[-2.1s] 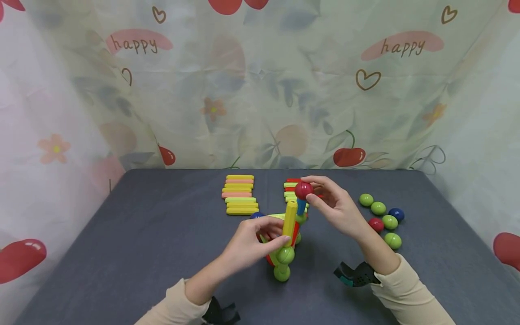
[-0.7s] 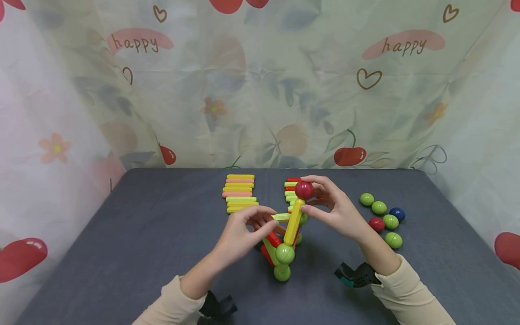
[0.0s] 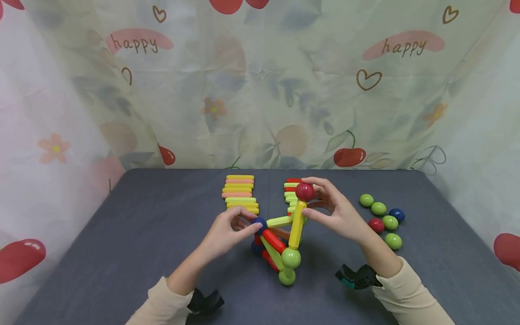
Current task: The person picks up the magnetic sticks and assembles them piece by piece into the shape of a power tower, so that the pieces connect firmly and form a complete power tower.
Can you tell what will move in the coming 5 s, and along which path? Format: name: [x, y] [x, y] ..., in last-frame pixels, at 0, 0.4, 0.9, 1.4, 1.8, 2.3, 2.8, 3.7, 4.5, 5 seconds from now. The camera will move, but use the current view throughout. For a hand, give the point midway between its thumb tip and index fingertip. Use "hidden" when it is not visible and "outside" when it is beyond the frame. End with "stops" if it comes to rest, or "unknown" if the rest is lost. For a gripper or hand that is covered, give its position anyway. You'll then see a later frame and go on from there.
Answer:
magnetic stick-and-ball tower: [284, 239] [287, 240] [287, 241] [287, 240] [287, 241] [287, 241] [287, 241] [281, 243] [268, 244] [268, 244]
long yellow magnetic stick: [297, 225] [303, 226] [303, 226] [304, 227] [304, 227] [304, 227] [304, 226] [291, 219] [273, 215] [273, 215]
long yellow magnetic stick: [250, 211] [250, 211] [245, 212] [245, 205] [270, 198] [283, 214] [282, 215] [268, 224] [257, 233] [258, 233]
left hand: [259, 222] [258, 223] [242, 212] [242, 208] [265, 209] [276, 220] [270, 214] [266, 240] [261, 250] [261, 249]
right hand: [302, 195] [302, 196] [302, 195] [302, 196] [302, 196] [302, 196] [302, 195] [281, 200] [291, 200] [301, 214]

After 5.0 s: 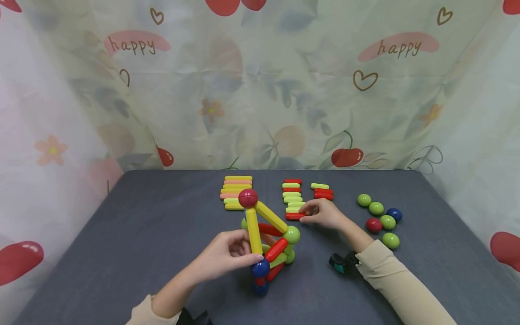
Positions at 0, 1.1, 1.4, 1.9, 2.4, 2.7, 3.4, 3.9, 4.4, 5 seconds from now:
short red magnetic stick: [295, 217] [299, 215] [295, 219] [293, 219] [288, 213] [284, 211] stops
short red magnetic stick: [323, 197] [323, 197] [323, 197] [323, 197] [323, 197] [323, 197] [323, 197] [322, 198] [323, 192] [287, 233]
left hand: [259, 249] [257, 242] [247, 211] [253, 198] [249, 204] [247, 206] stops
right hand: [299, 214] [297, 218] [293, 222] [292, 221] [287, 217] [293, 206] [317, 194] [319, 196] [319, 192] [287, 228]

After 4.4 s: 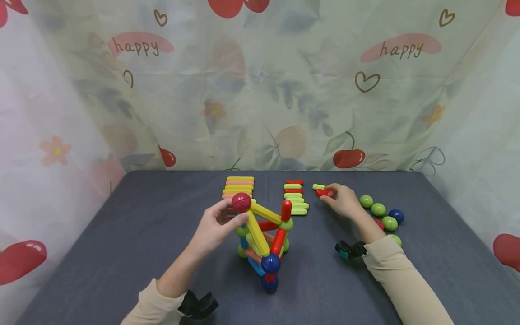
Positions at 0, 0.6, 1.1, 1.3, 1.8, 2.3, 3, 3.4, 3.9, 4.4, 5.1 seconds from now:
magnetic stick-and-ball tower: [264, 244] [264, 244] [263, 243] [264, 244] [264, 244] [264, 244] [264, 243] [264, 244] [264, 244] [263, 244] [274, 238]
short red magnetic stick: [286, 211] [286, 211] [286, 211] [286, 211] [286, 211] [286, 211] [286, 211] [286, 211] [286, 211] [286, 211] [301, 217]
short red magnetic stick: [325, 192] [290, 233] [273, 249] stops
green magnetic ball: [366, 201] [366, 201] [366, 201] [366, 201] [366, 201] [366, 201] [353, 192] [303, 189] [287, 198] [285, 196] [311, 206]
right hand: [321, 193] [289, 228] [272, 244] [271, 245] [305, 215] [360, 190] [348, 188] [305, 187] [289, 196] [285, 196] [292, 220]

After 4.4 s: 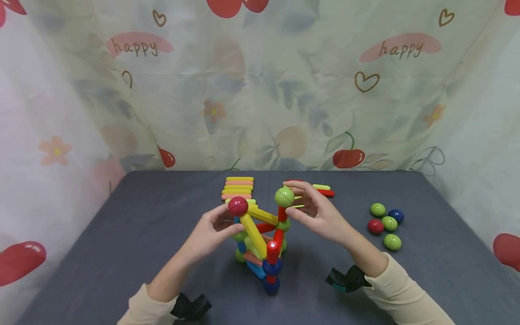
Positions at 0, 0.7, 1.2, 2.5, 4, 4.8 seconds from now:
magnetic stick-and-ball tower: [262, 245] [274, 238] [290, 231] stops
short red magnetic stick: [283, 214] [300, 218] [316, 228] [315, 232] stops
short red magnetic stick: [272, 252] [272, 252] [272, 252] [272, 252] [268, 219] [266, 219]
green magnetic ball: [284, 197] [311, 208] [311, 208] [311, 208] [311, 208] [320, 219]
long yellow magnetic stick: hidden hidden [232, 208] [235, 203] [292, 229] [292, 227]
left hand: [245, 215] [256, 215] [278, 204] [233, 204] [285, 230] [285, 229]
right hand: [284, 197] [292, 220] [305, 223] [306, 225] [306, 225] [313, 220]

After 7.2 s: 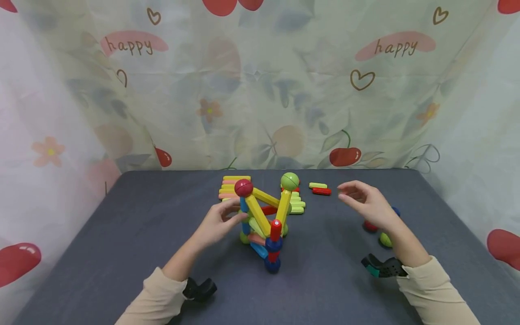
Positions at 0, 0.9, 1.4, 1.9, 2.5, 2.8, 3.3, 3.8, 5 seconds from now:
red magnetic ball: [370, 226] [329, 204] [292, 217] [292, 218] [285, 219] stops
short light green magnetic stick: [297, 210] [297, 210] hidden hidden hidden hidden [299, 211] [292, 186] [275, 201]
left hand: [249, 207] [252, 220] [252, 221] [251, 228] [251, 232] [250, 232] [247, 234] stops
right hand: [335, 192] [327, 201] [293, 215] [294, 212] [296, 205] [293, 209] [298, 210] [292, 189] [277, 194]

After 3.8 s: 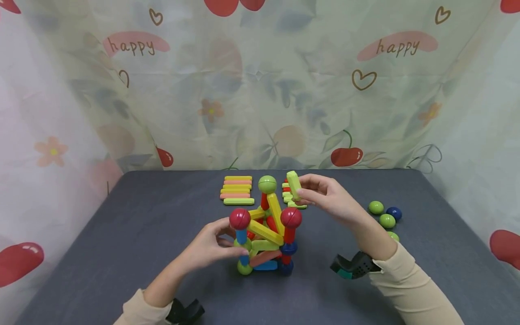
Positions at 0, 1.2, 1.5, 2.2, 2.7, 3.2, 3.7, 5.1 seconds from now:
magnetic stick-and-ball tower: [265, 233] [265, 233] [265, 233] [261, 229] [270, 223] [276, 223] [276, 223] [271, 224]
short light green magnetic stick: [294, 186] [277, 200] [286, 199] stops
short light green magnetic stick: [297, 205] hidden hidden [297, 205] [305, 183] [288, 167] [281, 182] [272, 185]
left hand: [248, 235] [248, 234] [248, 234] [245, 223] [251, 209] [255, 205] [256, 205] [251, 210]
right hand: [293, 188] [278, 194] [284, 188] [296, 205] [306, 186] [290, 169] [281, 181] [320, 186]

